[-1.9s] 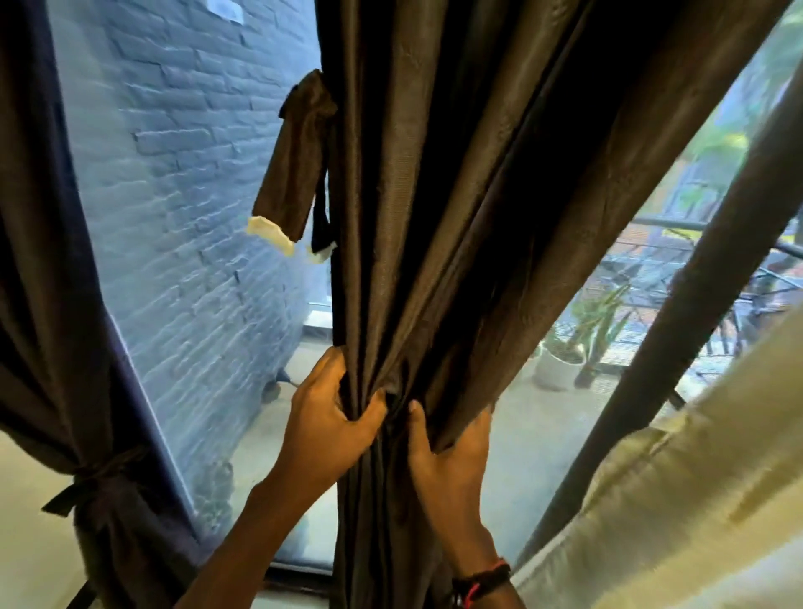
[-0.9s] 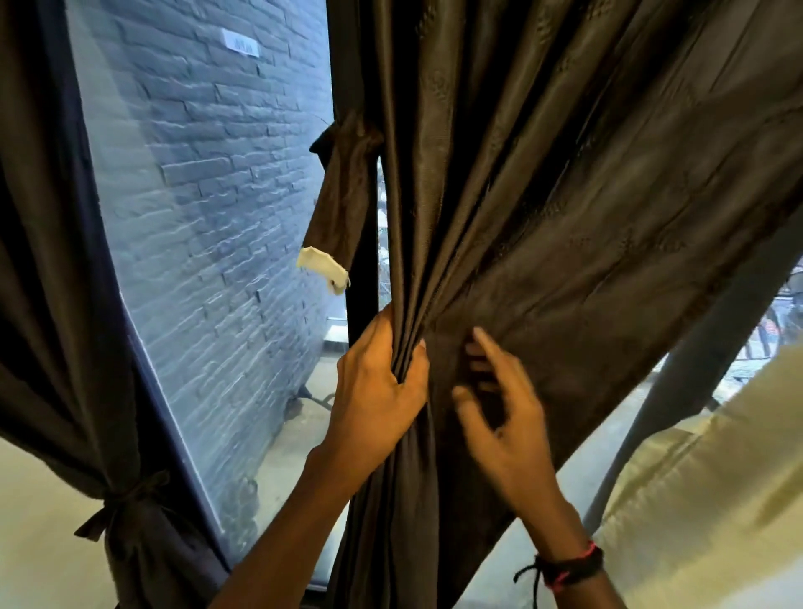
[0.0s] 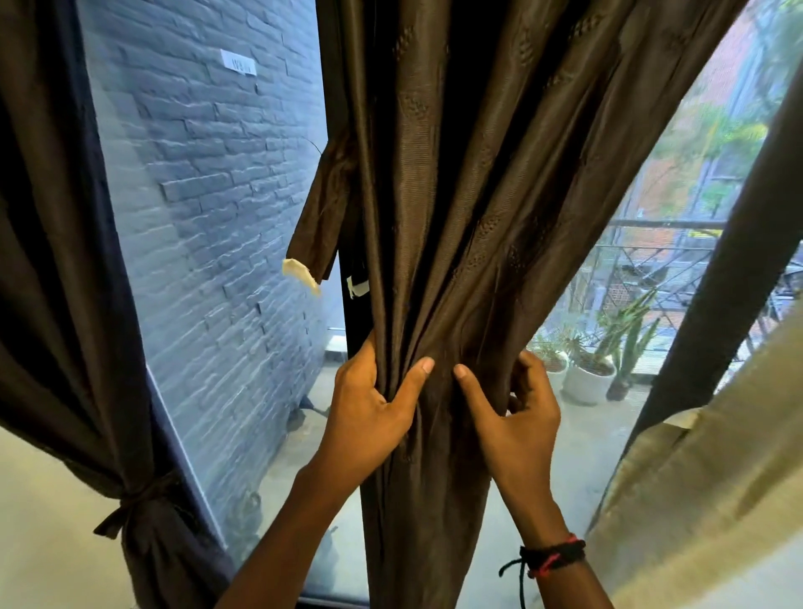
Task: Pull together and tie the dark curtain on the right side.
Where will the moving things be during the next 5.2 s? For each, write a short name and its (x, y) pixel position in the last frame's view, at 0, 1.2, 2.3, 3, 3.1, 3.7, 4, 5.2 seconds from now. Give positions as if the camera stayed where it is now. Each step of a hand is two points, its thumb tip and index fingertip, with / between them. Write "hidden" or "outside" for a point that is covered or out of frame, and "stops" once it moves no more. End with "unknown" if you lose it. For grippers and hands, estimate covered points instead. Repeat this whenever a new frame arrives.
dark brown curtain: (452, 289) (455, 292) (428, 290) (431, 208) (426, 185) (447, 67) (437, 49) (455, 64)
brown fabric tieback with white ends: (321, 211) (321, 211) (321, 211) (321, 211) (336, 228) (350, 178) (352, 159) (561, 120)
left hand: (426, 364)/(404, 320) (360, 359)/(361, 333) (380, 388)/(379, 333) (370, 259)/(393, 244) (379, 247)/(373, 200) (426, 176)/(418, 141) (419, 136)/(405, 129) (421, 120)/(385, 152)
right hand: (463, 372)/(497, 344) (533, 404)/(578, 395) (404, 403)/(407, 370) (368, 328)/(412, 273) (366, 320)/(430, 221) (375, 269)/(393, 177) (361, 292)/(377, 184) (607, 67)/(606, 71)

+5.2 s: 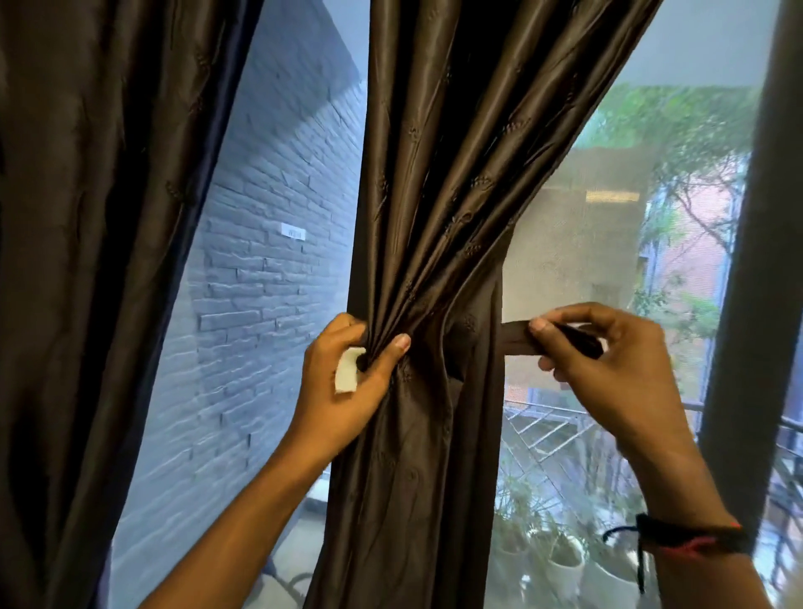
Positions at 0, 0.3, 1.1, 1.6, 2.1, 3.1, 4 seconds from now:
dark brown curtain: (433, 301) (439, 289) (461, 246) (444, 232) (452, 234) (459, 250) (451, 268)
brown fabric tieback with white ends: (517, 338) (440, 361) (459, 367) (465, 362) (465, 350) (437, 367) (441, 342)
left hand: (405, 335)/(378, 350) (418, 373)/(406, 300) (442, 342)/(464, 337) (456, 341)/(456, 341) (454, 369)/(449, 357) (415, 369)/(441, 328) (431, 365)/(402, 385)
right hand: (536, 320)/(536, 322) (426, 401)/(419, 346) (443, 390)/(434, 355) (470, 359)/(442, 352) (469, 357)/(457, 334) (447, 377)/(477, 394) (477, 338)/(466, 322)

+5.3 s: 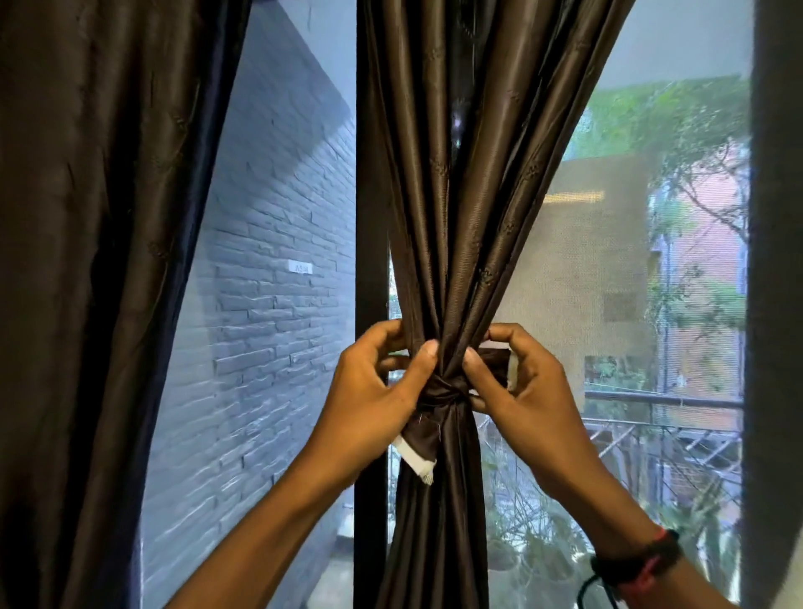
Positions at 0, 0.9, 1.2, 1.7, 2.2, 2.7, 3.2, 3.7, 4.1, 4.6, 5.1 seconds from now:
dark brown curtain: (449, 308) (495, 56) outside outside outside outside outside outside outside outside outside
brown fabric tieback with white ends: (442, 396) hidden hidden hidden hidden hidden hidden outside stops
dark brown curtain: (82, 339) (82, 339) (82, 339) outside outside outside outside outside stops
left hand: (438, 345)/(436, 327) (418, 109)/(386, 53) outside outside outside outside outside outside outside outside (201, 569)/(191, 517)
right hand: (463, 352)/(458, 340) (532, 51)/outside outside (71, 38)/outside outside outside outside outside/(14, 204) outside outside/(42, 373) (210, 599)/(251, 522)

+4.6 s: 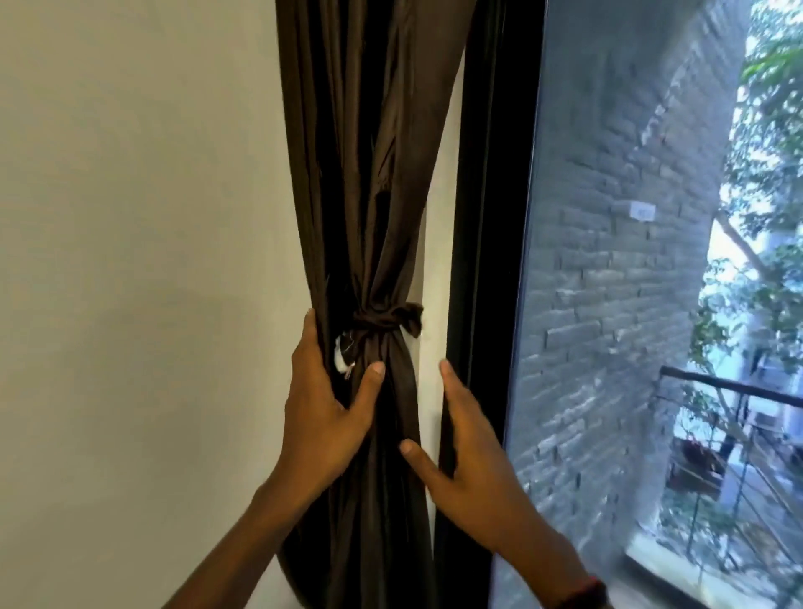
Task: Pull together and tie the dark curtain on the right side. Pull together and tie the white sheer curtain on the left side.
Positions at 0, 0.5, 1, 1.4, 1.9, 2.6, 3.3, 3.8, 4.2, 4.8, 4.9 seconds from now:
dark brown curtain: (376, 276) outside stops
left hand: (379, 362)/(321, 305) outside unknown
right hand: (404, 438)/(448, 358) outside unknown

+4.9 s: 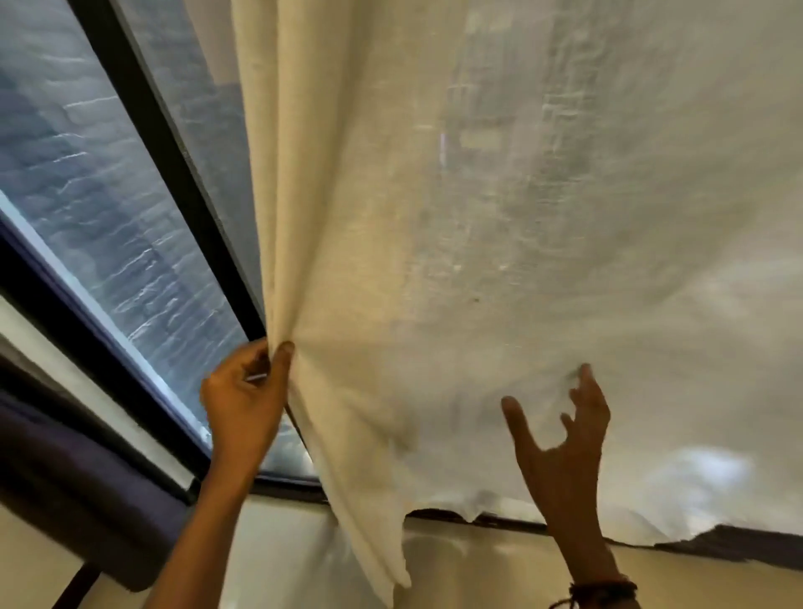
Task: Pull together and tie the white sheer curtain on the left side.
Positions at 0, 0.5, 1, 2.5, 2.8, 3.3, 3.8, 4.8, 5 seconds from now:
white sheer curtain: (502, 264) (461, 239) (490, 235) (630, 300) (631, 301) (613, 289) (536, 243) (661, 260) (653, 261)
left hand: (287, 346)/(284, 344) (240, 332)/(234, 321) (308, 354)/(300, 340) (493, 428)/(473, 389) (474, 374)/(464, 356) (425, 352)/(411, 335) (407, 345)/(394, 329) (533, 423)/(530, 382) (537, 430)/(539, 382)
right hand: (505, 406)/(581, 362) (419, 338)/(491, 280) (448, 376)/(458, 383) (456, 466)/(470, 425) (455, 478)/(486, 417) (625, 417)/(735, 419) (480, 394)/(512, 341) (515, 447)/(535, 408) (509, 453)/(529, 403)

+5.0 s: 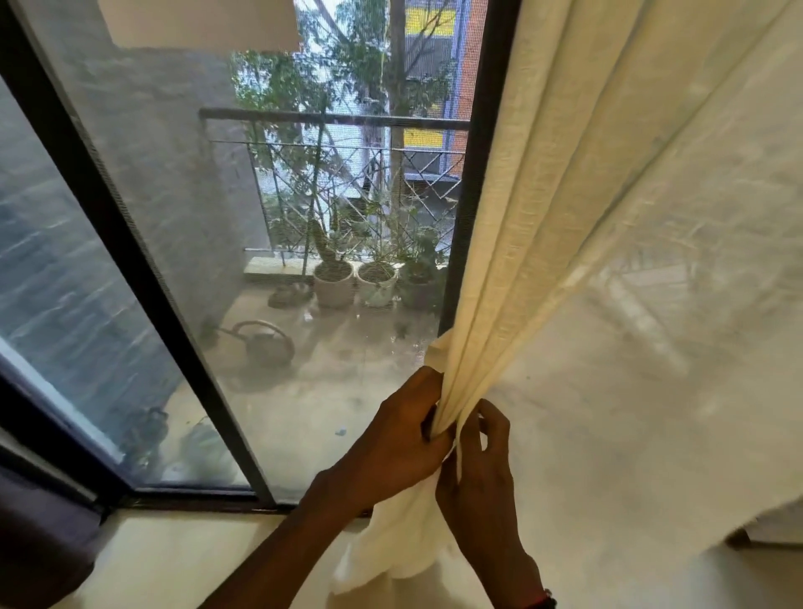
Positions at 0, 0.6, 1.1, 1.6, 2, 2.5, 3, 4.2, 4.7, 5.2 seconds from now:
white sheer curtain: (565, 264) (570, 269) (583, 274) (548, 261) (562, 259) (559, 261) (560, 265) (546, 264) (543, 261) (548, 266)
left hand: (462, 423)/(464, 377) (505, 403)/(473, 345) (442, 372)/(432, 365) (427, 393)/(422, 372) (461, 407)/(453, 370) (470, 405)/(457, 355) (519, 437)/(480, 362) (448, 385)/(437, 353) (477, 404)/(478, 359) (497, 427)/(502, 382)
right hand: (436, 447)/(456, 398) (416, 465)/(443, 407) (569, 438)/(688, 441) (453, 407)/(507, 374) (473, 430)/(494, 408) (446, 438)/(469, 387) (428, 456)/(452, 401) (485, 444)/(538, 409) (438, 469)/(456, 414) (448, 431)/(486, 388)

